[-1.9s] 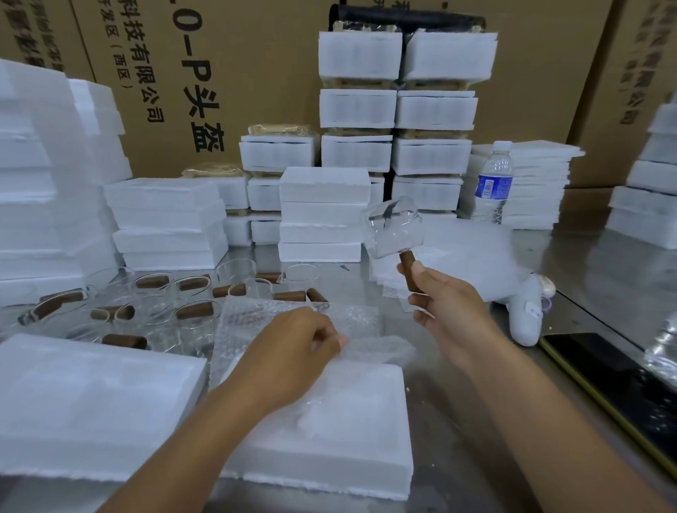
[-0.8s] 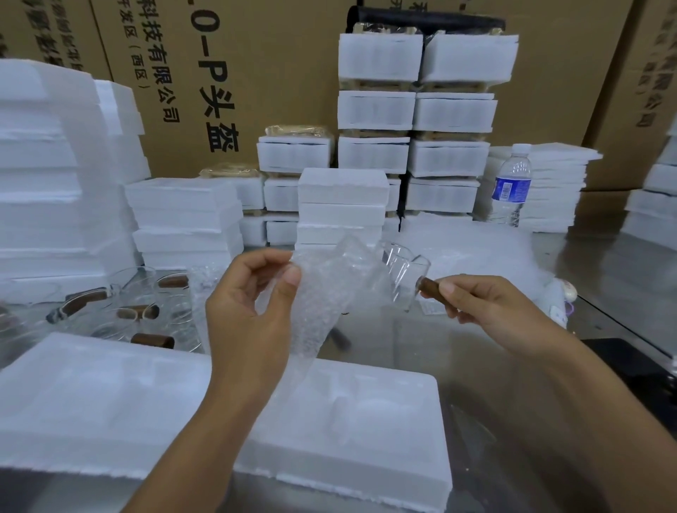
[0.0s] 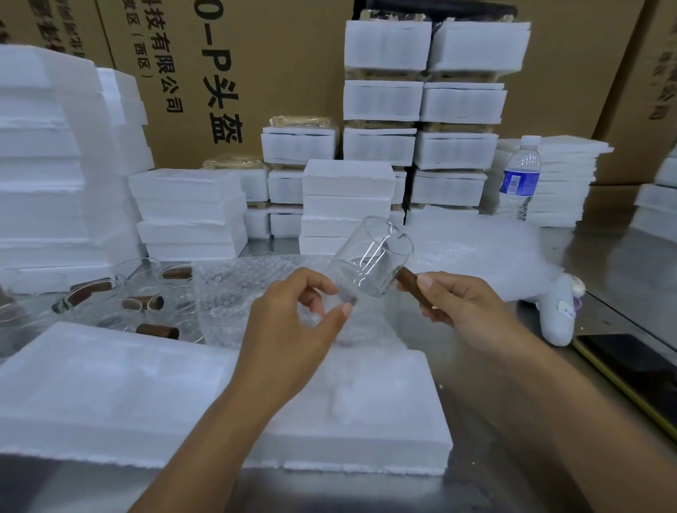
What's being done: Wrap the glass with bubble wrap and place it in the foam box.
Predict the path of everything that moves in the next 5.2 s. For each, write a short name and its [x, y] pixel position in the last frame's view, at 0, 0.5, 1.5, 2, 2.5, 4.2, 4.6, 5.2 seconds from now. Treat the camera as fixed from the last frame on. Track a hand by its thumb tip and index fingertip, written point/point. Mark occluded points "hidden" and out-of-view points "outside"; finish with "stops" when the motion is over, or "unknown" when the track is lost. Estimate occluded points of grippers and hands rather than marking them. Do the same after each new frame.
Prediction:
glass cup with wooden handle: [372, 257] [387, 250] [356, 290] [361, 285] [362, 269] [373, 237] [349, 263] [319, 271]
bubble wrap bag: [291, 301] [299, 303] [299, 310] [309, 308] [313, 296] [356, 262] [376, 284] [373, 286]
left hand: [351, 303]/[339, 295] [303, 292]/[310, 265] [324, 281]/[302, 264] [301, 272]/[299, 258] [274, 256]/[275, 237] [291, 249]/[271, 224] [341, 289]/[311, 238] [326, 283]/[327, 263]
right hand: [417, 274]/[393, 288] [426, 271]/[404, 279] [399, 291]/[386, 288] [400, 289]/[389, 285] [405, 279]/[393, 269] [400, 285]/[392, 282] unknown

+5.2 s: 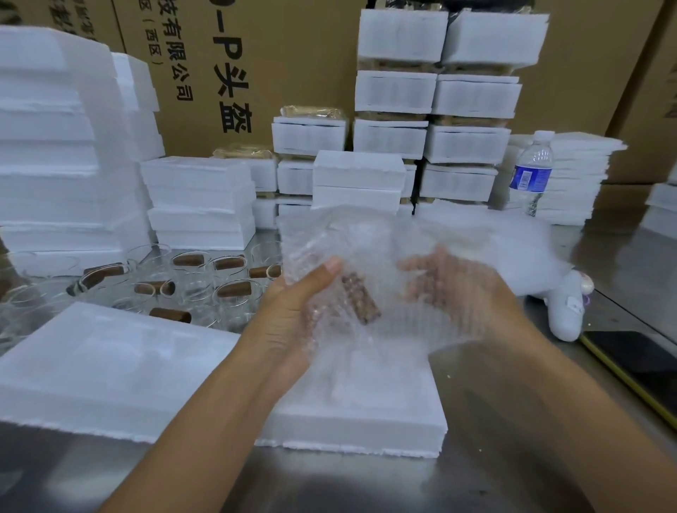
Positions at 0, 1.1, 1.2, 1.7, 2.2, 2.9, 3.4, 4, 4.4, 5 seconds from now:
glass cup with wooden handle: [333, 259] [351, 289] [351, 286] [333, 267] [356, 280] [367, 310] [365, 307] [367, 313] [367, 318] [385, 346]
bubble wrap bag: [386, 275] [404, 276] [404, 272] [372, 244] [390, 238] [385, 267] [372, 282] [375, 293] [370, 307] [393, 343]
left hand: [341, 270]/[340, 252] [375, 280]/[363, 258] [358, 279]/[358, 252] [346, 256]/[341, 237] [393, 294]/[362, 244] [403, 328]/[401, 296] [405, 329]/[389, 264] [406, 326]/[395, 267] [411, 338]/[386, 290] [421, 362]/[422, 288]
right hand: [420, 245]/[390, 272] [500, 205]/[496, 206] [496, 204]/[484, 197] [404, 266]/[385, 265] [417, 262]/[393, 266] [409, 267]/[405, 262] [381, 279]/[390, 319] [404, 274]/[374, 303] [385, 282]/[390, 275] [381, 335]/[373, 284]

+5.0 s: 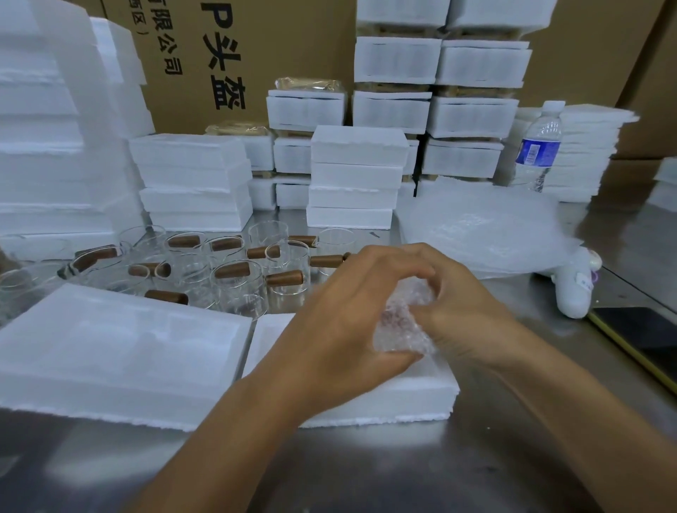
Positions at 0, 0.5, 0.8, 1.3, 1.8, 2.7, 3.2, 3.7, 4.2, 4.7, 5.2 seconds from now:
glass cup with wooden handle: [394, 323] [340, 266] [326, 289] [305, 335] [299, 352] [299, 352] hidden hidden hidden hidden hidden
bubble wrap bag: [402, 319] [358, 266] [343, 288] [321, 338] [312, 353] [312, 353] hidden hidden hidden hidden hidden
white foam box base: [365, 386] [365, 386] [365, 386] [365, 386] [365, 386] [365, 386] [365, 386] [365, 386] [365, 386] [326, 402] [321, 407]
white foam box lid: [125, 354] [125, 354] [125, 354] [125, 354] [125, 354] [110, 312] [312, 294] [343, 312] [354, 318] [333, 325] [323, 329]
left hand: [428, 340]/[431, 263] [377, 277]/[360, 240] [352, 298]/[352, 245] [321, 355]/[335, 295] [293, 340]/[290, 246] [138, 248]/outside [372, 337]/[456, 283] [278, 253]/[273, 227] [276, 296]/[271, 244] [254, 295]/[265, 259] [247, 279]/[265, 263]
right hand: [386, 314]/[377, 261] [427, 252]/[403, 243] [396, 271]/[401, 278] [366, 326]/[381, 321] [405, 282]/[398, 292] [399, 301]/[393, 300] [455, 238]/[412, 247] [417, 272]/[395, 283] [419, 279]/[401, 286] [397, 286]/[382, 290] [397, 313]/[409, 322]

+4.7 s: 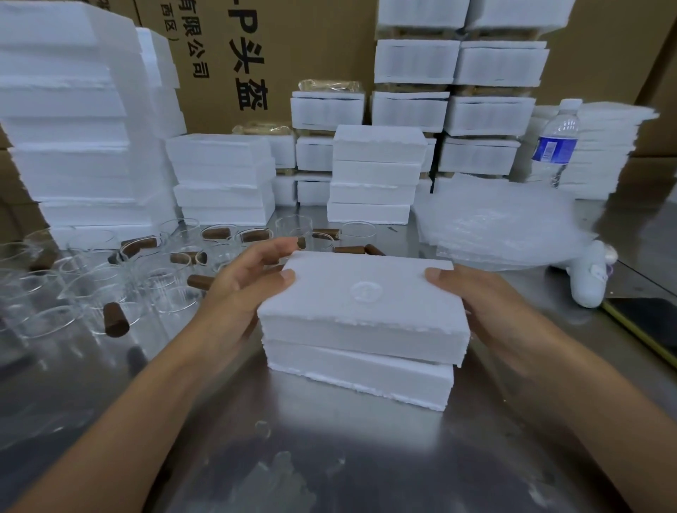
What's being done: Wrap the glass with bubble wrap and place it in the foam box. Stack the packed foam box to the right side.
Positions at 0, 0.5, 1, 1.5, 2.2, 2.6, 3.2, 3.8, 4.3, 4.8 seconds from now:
white foam box base: [358, 370] [349, 374] [350, 376] [347, 381] [342, 338] [385, 202] hidden hidden hidden [380, 123]
white foam box lid: [365, 301] [359, 304] [363, 307] [364, 310] [372, 272] [409, 149] hidden hidden hidden [382, 92]
left hand: [292, 276]/[301, 245] [283, 264]/[299, 250] [287, 268]/[293, 256] [278, 271]/[292, 272] [267, 258]/[300, 267] [297, 271]/[307, 271] unknown
right hand: [420, 270]/[405, 276] [422, 293]/[432, 301] [424, 284]/[416, 292] [460, 304]/[440, 306] [430, 283]/[422, 275] [469, 153]/[473, 164] unknown

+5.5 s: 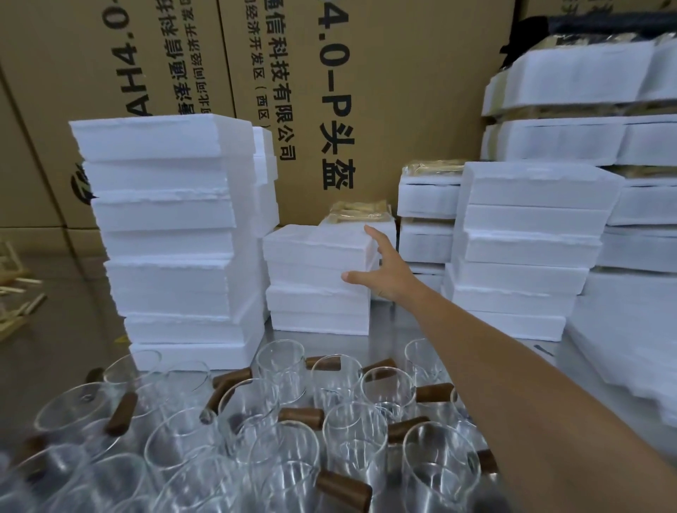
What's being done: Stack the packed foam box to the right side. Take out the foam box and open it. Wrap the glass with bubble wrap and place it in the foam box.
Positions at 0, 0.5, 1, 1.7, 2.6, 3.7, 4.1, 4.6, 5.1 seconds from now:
white foam box lid: hidden hidden hidden outside [361, 432] [273, 435] stops
glass cup with wooden handle: [530, 398] [530, 398] [530, 398] [530, 398] [530, 398] [556, 402] [625, 348] [565, 444] [539, 441]

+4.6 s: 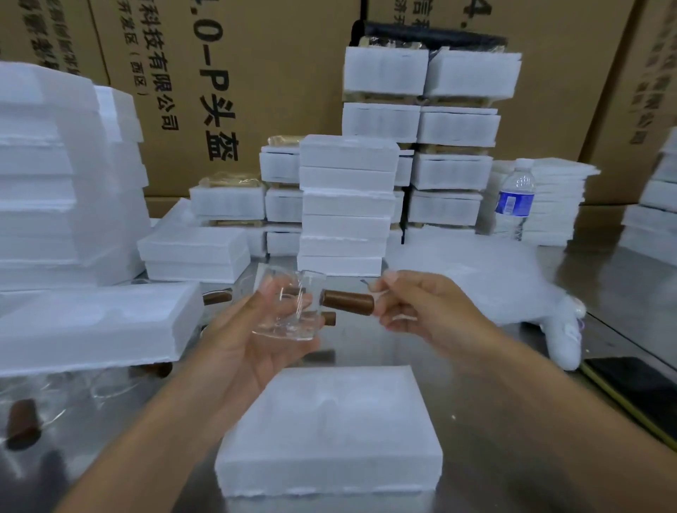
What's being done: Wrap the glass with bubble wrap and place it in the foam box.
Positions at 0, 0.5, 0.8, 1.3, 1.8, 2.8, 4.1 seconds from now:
glass cup with wooden handle: [289, 303] [262, 295] [259, 293] [223, 279] [203, 267] [380, 280] [403, 274]
bubble wrap bag: hidden [465, 265] [471, 268] [441, 249] [270, 368] [282, 353] [319, 296]
left hand: [284, 281]/[307, 281] [233, 270]/[277, 274] [235, 272]/[279, 271] [187, 258]/[241, 252] [156, 240]/[225, 236] [354, 333]/[339, 329] [302, 301]/[308, 303]
right hand: [382, 275]/[368, 292] [440, 283]/[446, 277] [443, 280]/[451, 274] [416, 224]/[417, 229] [281, 378]/[287, 373] [409, 304]/[395, 304] [437, 290]/[421, 291]

